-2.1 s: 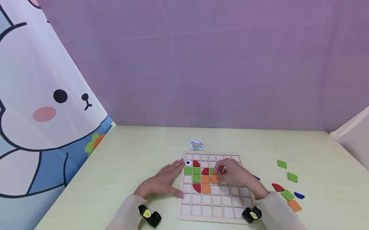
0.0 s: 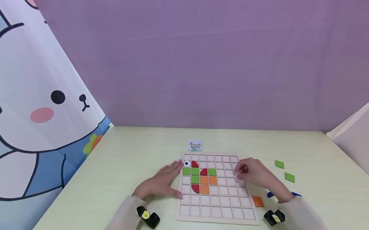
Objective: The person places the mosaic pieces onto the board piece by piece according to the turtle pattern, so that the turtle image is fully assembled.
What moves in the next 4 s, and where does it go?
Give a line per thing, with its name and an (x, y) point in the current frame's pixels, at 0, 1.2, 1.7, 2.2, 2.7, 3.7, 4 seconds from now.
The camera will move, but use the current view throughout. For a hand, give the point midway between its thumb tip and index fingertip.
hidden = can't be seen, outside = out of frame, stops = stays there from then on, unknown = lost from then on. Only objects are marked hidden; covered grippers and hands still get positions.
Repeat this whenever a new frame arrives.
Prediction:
green square tile: (289, 178) (289, 178) (289, 178) (289, 177) (279, 176) (253, 169) (242, 173)
right hand: (235, 176) (283, 174) (292, 178) (289, 179) (279, 178) (251, 170) (239, 173)

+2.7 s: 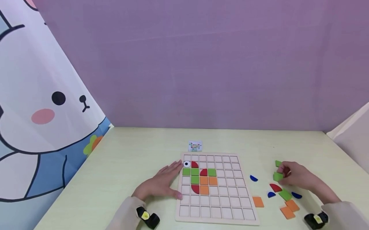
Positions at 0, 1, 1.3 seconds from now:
green square tile: (278, 176) (252, 170) (242, 173)
right hand: (278, 178) (250, 170) (239, 173)

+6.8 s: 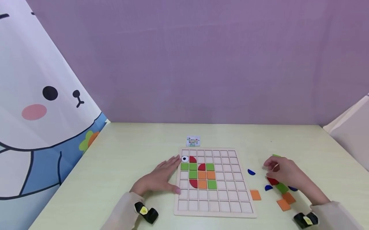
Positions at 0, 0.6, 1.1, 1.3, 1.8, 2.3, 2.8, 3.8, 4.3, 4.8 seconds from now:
orange square tile: (289, 198) (289, 198) (289, 198) (289, 198) (288, 198) (288, 198) (280, 197) (262, 185) (244, 173) (230, 167)
right hand: (265, 172) (278, 183) (280, 186) (279, 188) (287, 200) (290, 205) (281, 202) (261, 186) (243, 174) (229, 167)

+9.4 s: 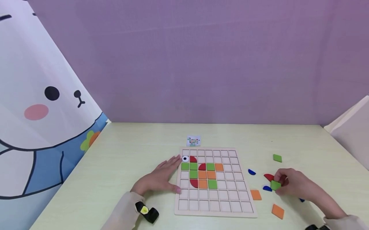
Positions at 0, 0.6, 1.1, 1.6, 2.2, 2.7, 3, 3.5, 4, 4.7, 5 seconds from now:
green square tile: (276, 185) (263, 176) (248, 171) (238, 170) (230, 172) (224, 174) (220, 175) stops
right hand: (275, 187) (264, 178) (249, 173) (238, 170) (229, 171) (224, 172) (221, 173) (221, 174) (221, 174) (242, 176) (249, 183)

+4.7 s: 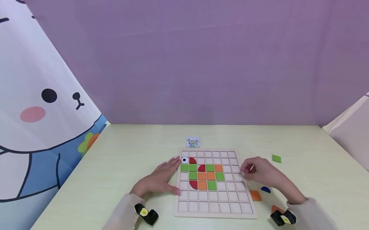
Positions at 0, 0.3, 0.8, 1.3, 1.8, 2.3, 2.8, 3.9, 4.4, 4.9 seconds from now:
orange square tile: (255, 195) (255, 195) (255, 195) (255, 195) (255, 196) (256, 192) (246, 183) (229, 179) (224, 182) (223, 185)
right hand: (241, 177) (248, 183) (253, 193) (256, 198) (256, 199) (256, 196) (245, 185) (229, 179) (224, 181) (222, 184)

